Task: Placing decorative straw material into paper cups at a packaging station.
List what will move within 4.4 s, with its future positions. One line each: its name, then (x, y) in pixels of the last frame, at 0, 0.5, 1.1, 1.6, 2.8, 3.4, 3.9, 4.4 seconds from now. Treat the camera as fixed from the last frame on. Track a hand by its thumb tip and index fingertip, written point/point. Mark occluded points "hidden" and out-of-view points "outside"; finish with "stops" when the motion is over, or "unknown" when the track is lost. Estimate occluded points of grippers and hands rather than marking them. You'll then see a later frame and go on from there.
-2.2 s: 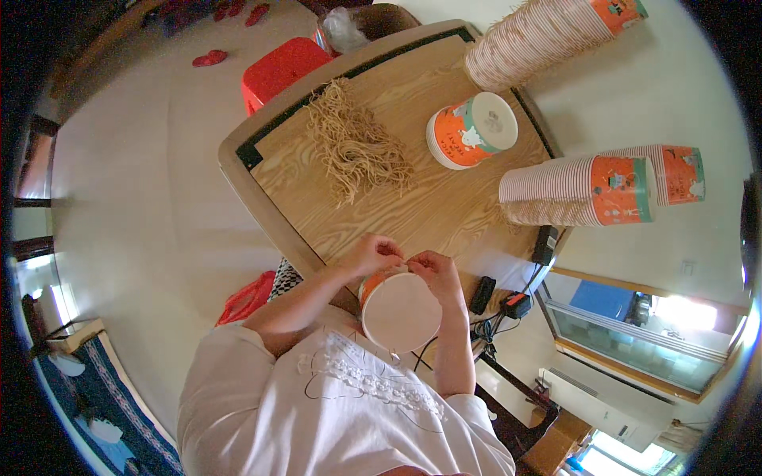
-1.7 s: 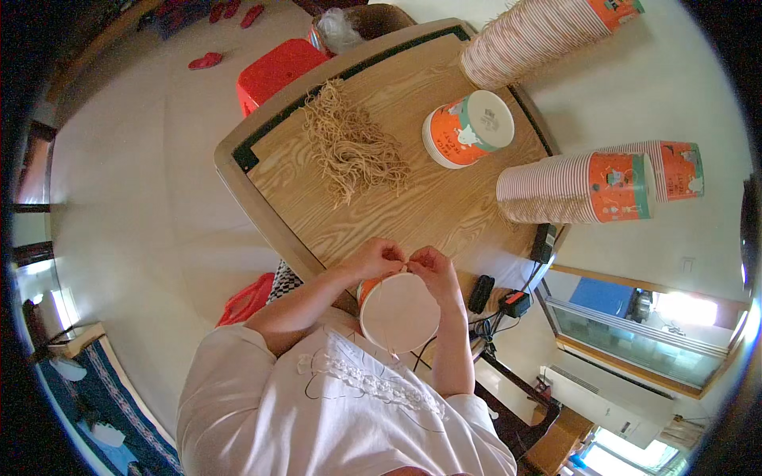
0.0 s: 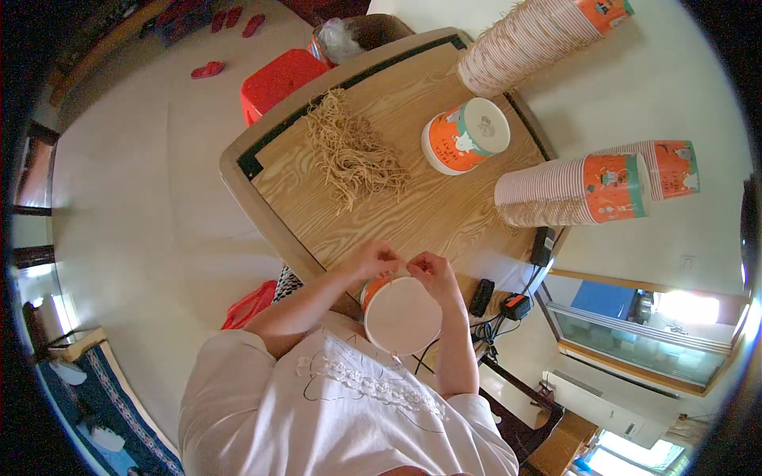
orange and green paper cup: (401, 313) (404, 309) (397, 315) (398, 312) (399, 307) (392, 291) (401, 281) (437, 246)
tan twine strand: (402, 265) (401, 263) (385, 298) (385, 296) (387, 269) hidden hidden (445, 281)
left hand: (400, 264)/(397, 266) (395, 259)/(392, 259) (403, 266)/(401, 263) (403, 264)/(403, 262) (404, 251)/(403, 240) (379, 283)/(375, 254) (363, 278)/(375, 251) (380, 246)/(404, 205)
right hand: (409, 267)/(410, 267) (416, 266)/(415, 268) (416, 269)/(414, 269) (411, 271)/(410, 269) (439, 275)/(437, 269) (450, 290)/(453, 283) (443, 279)/(439, 274) (500, 268)/(508, 238)

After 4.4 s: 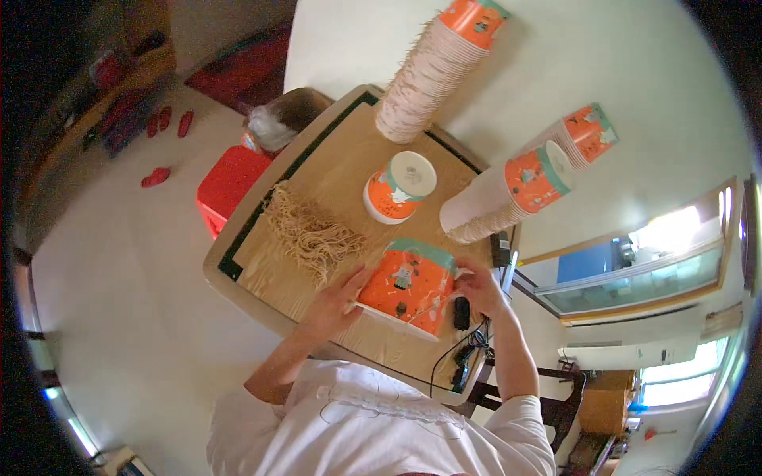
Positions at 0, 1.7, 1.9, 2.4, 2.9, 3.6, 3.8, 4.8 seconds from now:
orange and green paper cup: (407, 287) (541, 177) stops
orange and green paper cup: (401, 186) (401, 186) (401, 186) (401, 186) (401, 186) (399, 197) (399, 198) (421, 211)
tan twine strand: (419, 313) (540, 201) (540, 202) hidden hidden hidden hidden hidden
left hand: (360, 304)/(367, 268) (374, 318)/(374, 308) (375, 318)/(375, 307) (376, 318)/(376, 308) (375, 309)/(374, 299) (362, 194)/(359, 192) (363, 196)/(360, 196) (382, 197)/(378, 197)
right hand: (459, 286)/(457, 262) (571, 199)/(571, 179) (570, 201)/(571, 181) (568, 200)/(579, 177) (558, 182)/(559, 169) (420, 218)/(420, 214) (422, 218)/(423, 214) (449, 214)/(447, 211)

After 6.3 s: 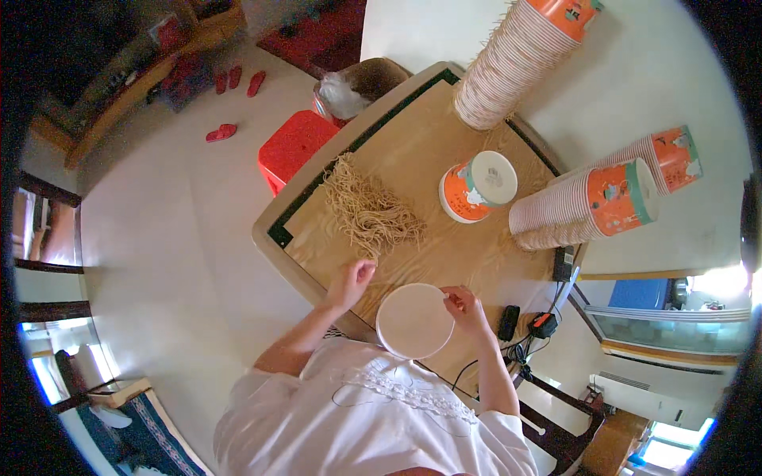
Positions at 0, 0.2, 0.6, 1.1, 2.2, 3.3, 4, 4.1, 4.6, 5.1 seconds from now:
tan twine strand: hidden hidden (407, 200) (408, 207) (413, 265) (410, 328) (399, 323) (398, 323) (404, 332) (406, 324)
left hand: (372, 267)/(372, 264) (391, 229)/(390, 225) (416, 184)/(412, 183) (407, 186)/(403, 190) (419, 301)/(416, 297) (401, 330)/(399, 326) (389, 323)/(386, 323) (388, 324)/(386, 323) (394, 328)/(391, 327) (414, 345)/(416, 323)
right hand: (446, 302)/(444, 290) (441, 297)/(443, 281) (438, 300)/(443, 287) (445, 316)/(453, 302) (416, 317)/(431, 283) (424, 334)/(424, 330) (435, 329)/(441, 324) (437, 328)/(443, 320) (416, 336)/(417, 334) (415, 328)/(417, 338)

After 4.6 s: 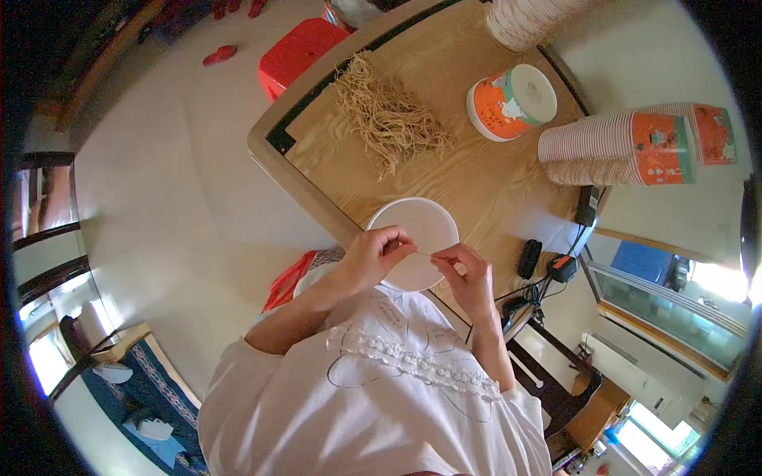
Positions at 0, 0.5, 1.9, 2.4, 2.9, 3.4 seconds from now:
orange and green paper cup: (412, 242) (412, 242) (410, 246) (391, 236) stops
tan twine strand: (424, 255) (429, 244) (441, 225) (432, 224) (438, 228) (435, 219)
left hand: (413, 249)/(408, 249) (438, 271)/(442, 243) (429, 227)/(425, 225) (427, 229)/(427, 224) (430, 231)/(432, 227) (425, 221)/(419, 219)
right hand: (439, 261)/(440, 258) (440, 249)/(440, 263) (452, 233)/(455, 220) (453, 234)/(454, 220) (444, 232)/(441, 232) (457, 220)/(452, 219)

